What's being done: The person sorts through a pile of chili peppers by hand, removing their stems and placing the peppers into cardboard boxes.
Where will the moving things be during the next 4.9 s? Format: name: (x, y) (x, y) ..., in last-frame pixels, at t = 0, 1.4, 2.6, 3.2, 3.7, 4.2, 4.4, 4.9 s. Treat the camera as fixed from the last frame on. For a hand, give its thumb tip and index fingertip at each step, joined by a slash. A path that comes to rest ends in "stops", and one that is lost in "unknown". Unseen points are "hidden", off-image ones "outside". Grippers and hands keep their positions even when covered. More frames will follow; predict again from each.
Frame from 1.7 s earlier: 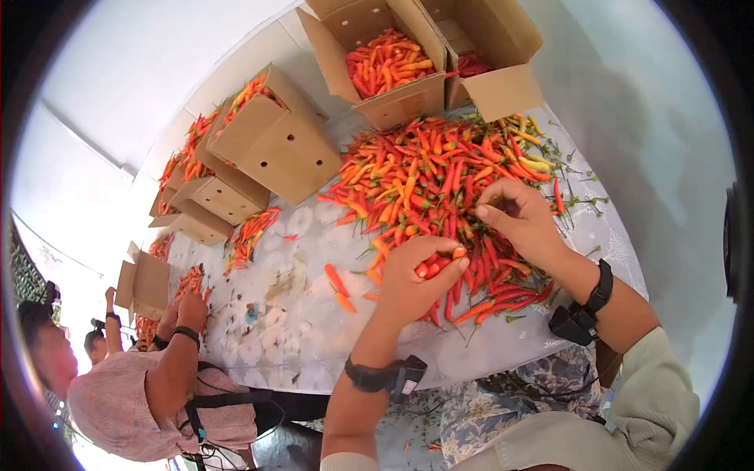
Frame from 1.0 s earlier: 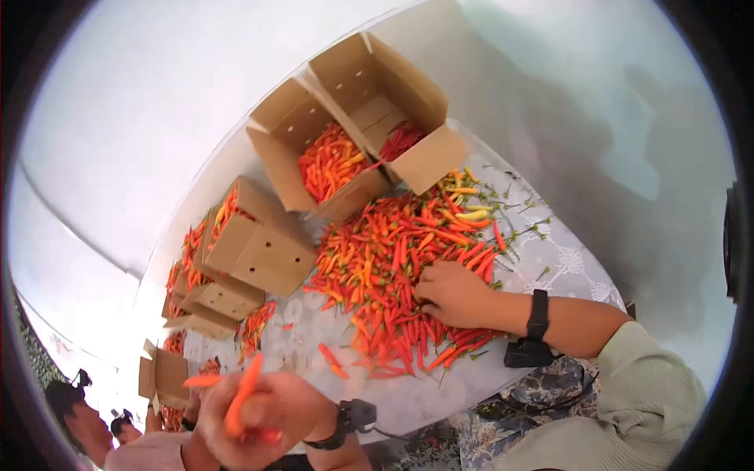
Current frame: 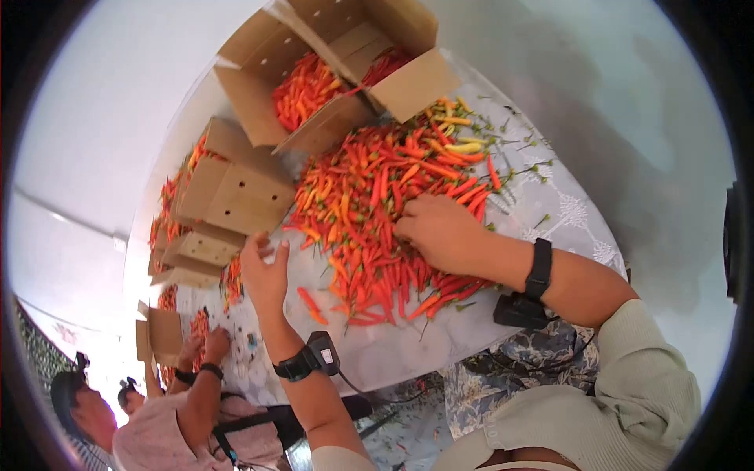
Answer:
handful of red-orange chili peppers: hidden (364, 219) (368, 227) (367, 221) (367, 224) (380, 232) (376, 241) (369, 236)
left hand: (282, 243)/(262, 236) (363, 228)/(362, 211) (343, 229)/(341, 220) (348, 227)/(343, 224) (358, 230)/(344, 226) (389, 244)/(369, 223) (390, 245)/(374, 228) (384, 240)/(379, 230)
right hand: (417, 244)/(412, 236) (397, 223)/(394, 197) (393, 226)/(398, 213) (390, 225)/(392, 209) (391, 232)/(388, 214) (395, 234)/(385, 218) (396, 230)/(386, 214) (388, 231)/(393, 224)

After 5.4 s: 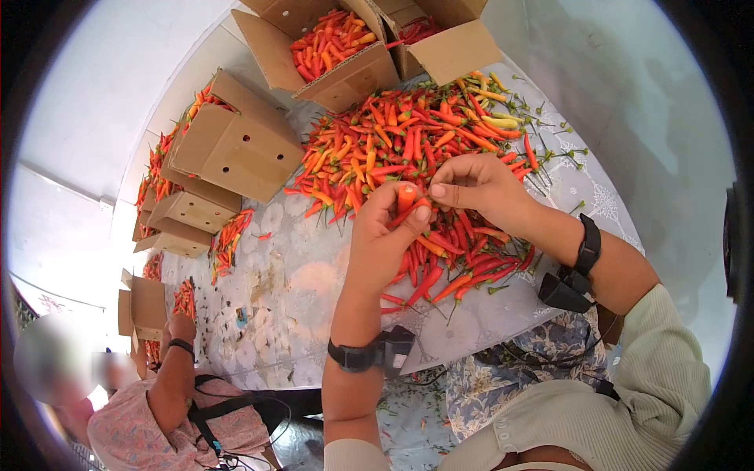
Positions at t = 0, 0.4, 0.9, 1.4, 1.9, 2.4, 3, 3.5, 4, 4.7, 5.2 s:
handful of red-orange chili peppers: (408, 200) (411, 204) (412, 206) (400, 200) (416, 209) (343, 199) (344, 201) (343, 199) (349, 215) (392, 222) (387, 218)
left hand: (428, 208)/(421, 196) (429, 213)/(423, 197) (426, 218)/(421, 200) (409, 204)/(411, 194) (418, 209)/(424, 214) (365, 188)/(366, 183) (362, 182)/(370, 181) (358, 177)/(368, 189) (371, 215)/(359, 216) (420, 221)/(417, 210) (412, 217)/(413, 206)
right hand: (432, 191)/(435, 197) (436, 190)/(438, 200) (438, 187)/(436, 205) (430, 198)/(423, 195) (432, 200)/(433, 206) (446, 193)/(437, 179) (433, 202)/(429, 187) (441, 210)/(448, 197) (453, 195)/(447, 187) (429, 213)/(429, 204) (439, 188)/(440, 193)

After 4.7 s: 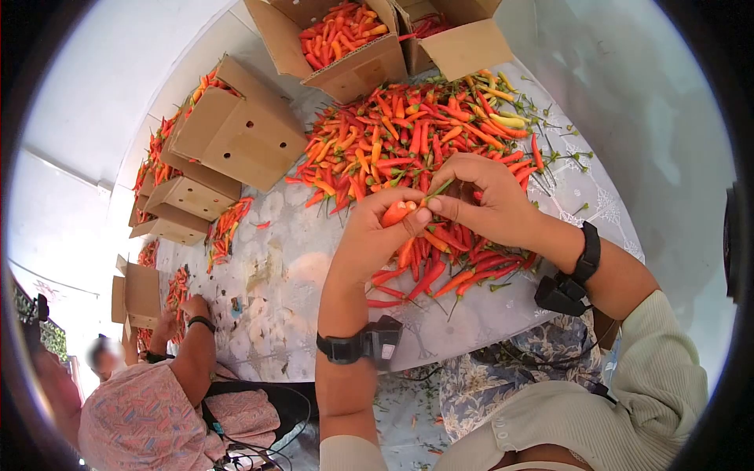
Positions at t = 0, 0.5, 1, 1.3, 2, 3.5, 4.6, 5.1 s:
handful of red-orange chili peppers: (398, 213) (394, 209) (354, 191) (374, 196) (399, 212) (360, 197) (401, 209) (405, 207)
left hand: (426, 214)/(424, 202) (419, 209)/(421, 198) (381, 183)/(370, 180) (397, 188)/(391, 188) (428, 219)/(421, 203) (393, 192)/(382, 182) (434, 210)/(432, 201) (435, 202)/(433, 194)
right hand: (437, 206)/(437, 196) (448, 181)/(448, 186) (455, 266)/(454, 241) (451, 243)/(443, 230) (436, 211)/(443, 203) (433, 202)/(439, 193) (438, 203)/(447, 195) (444, 198)/(452, 194)

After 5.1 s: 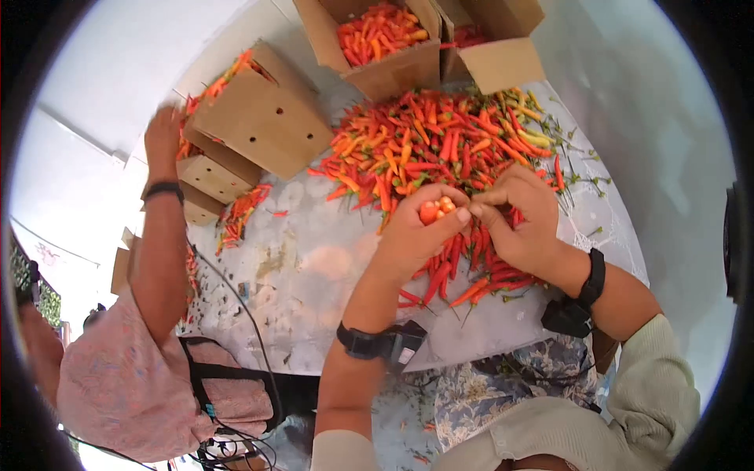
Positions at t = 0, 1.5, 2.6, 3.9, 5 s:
handful of red-orange chili peppers: (436, 211) (423, 208) (431, 214) (345, 190) (419, 206)
left hand: (466, 209)/(463, 202) (464, 226)/(448, 206) (462, 229)/(457, 214) (370, 177)/(365, 174) (454, 218)/(443, 198)
right hand: (475, 206)/(483, 203) (463, 207)/(465, 210) (473, 191)/(467, 214) (435, 254)/(430, 242) (458, 203)/(460, 197)

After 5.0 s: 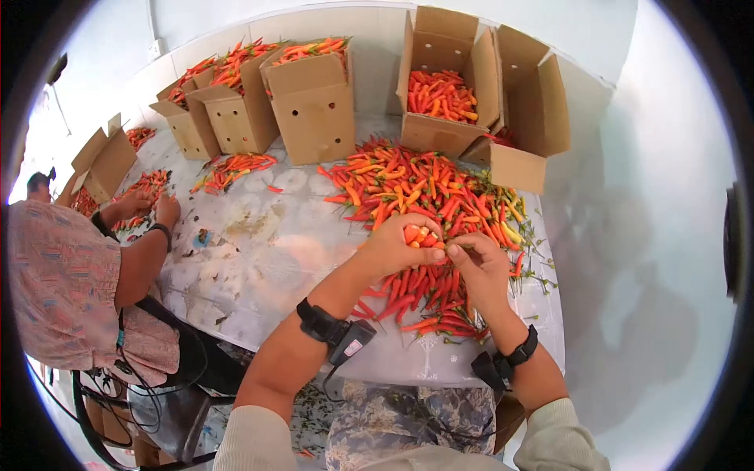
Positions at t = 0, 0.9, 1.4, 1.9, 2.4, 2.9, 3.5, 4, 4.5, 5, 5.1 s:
handful of red-orange chili peppers: (421, 237) (372, 206) (374, 204) (394, 223) (409, 232) (417, 238) (388, 206) (420, 238) (422, 244) (424, 240) (415, 228)
left hand: (444, 256)/(439, 240) (378, 184)/(386, 181) (399, 214)/(391, 205) (414, 237)/(408, 220) (428, 247)/(425, 232) (439, 252)/(435, 243) (413, 207)/(410, 202) (443, 251)/(434, 238) (440, 270)/(435, 248) (441, 258)/(439, 233) (432, 248)/(428, 222)
right hand: (451, 248)/(452, 245) (485, 234)/(490, 224) (425, 252)/(421, 235) (442, 245)/(444, 239) (446, 246)/(449, 236) (447, 245)/(442, 248) (442, 303)/(448, 290) (450, 260)/(449, 251) (447, 258)/(450, 262) (475, 232)/(468, 241) (487, 229)/(484, 228)

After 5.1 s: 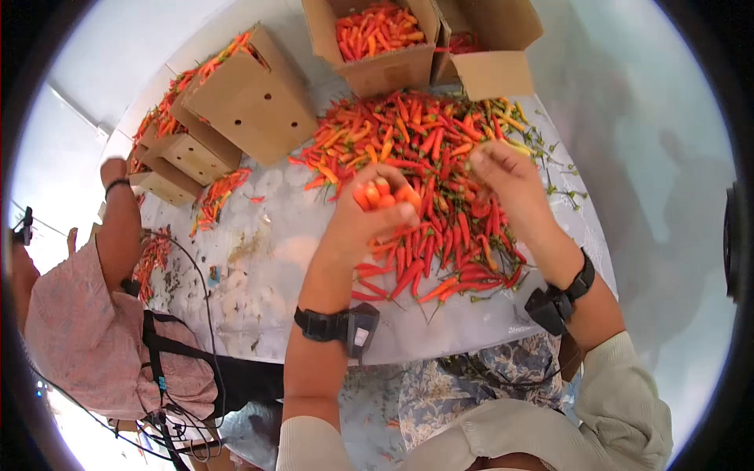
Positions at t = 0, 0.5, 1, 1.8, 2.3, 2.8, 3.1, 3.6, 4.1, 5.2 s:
handful of red-orange chili peppers: (383, 195) (346, 177) (280, 12) hidden hidden hidden hidden hidden hidden hidden
yellow-orange chili pepper: hidden hidden hidden hidden (374, 161) (374, 161) (345, 198) (408, 193) (412, 223) hidden
left hand: (410, 211)/(398, 180) (365, 172)/(352, 157) outside (356, 90)/(341, 90) (373, 175)/(364, 155) (349, 204)/(340, 209) (341, 191)/(345, 196) (393, 196)/(394, 189) (426, 235)/(415, 221) (387, 196)/(389, 194)
right hand: (473, 162)/(471, 161) (452, 212)/(453, 199) (451, 210)/(452, 194) (452, 208)/(455, 197) (453, 199)/(459, 195) (455, 201)/(457, 195) (453, 200)/(457, 189) (437, 204)/(434, 187) (431, 222)/(437, 216) (451, 184)/(457, 173)

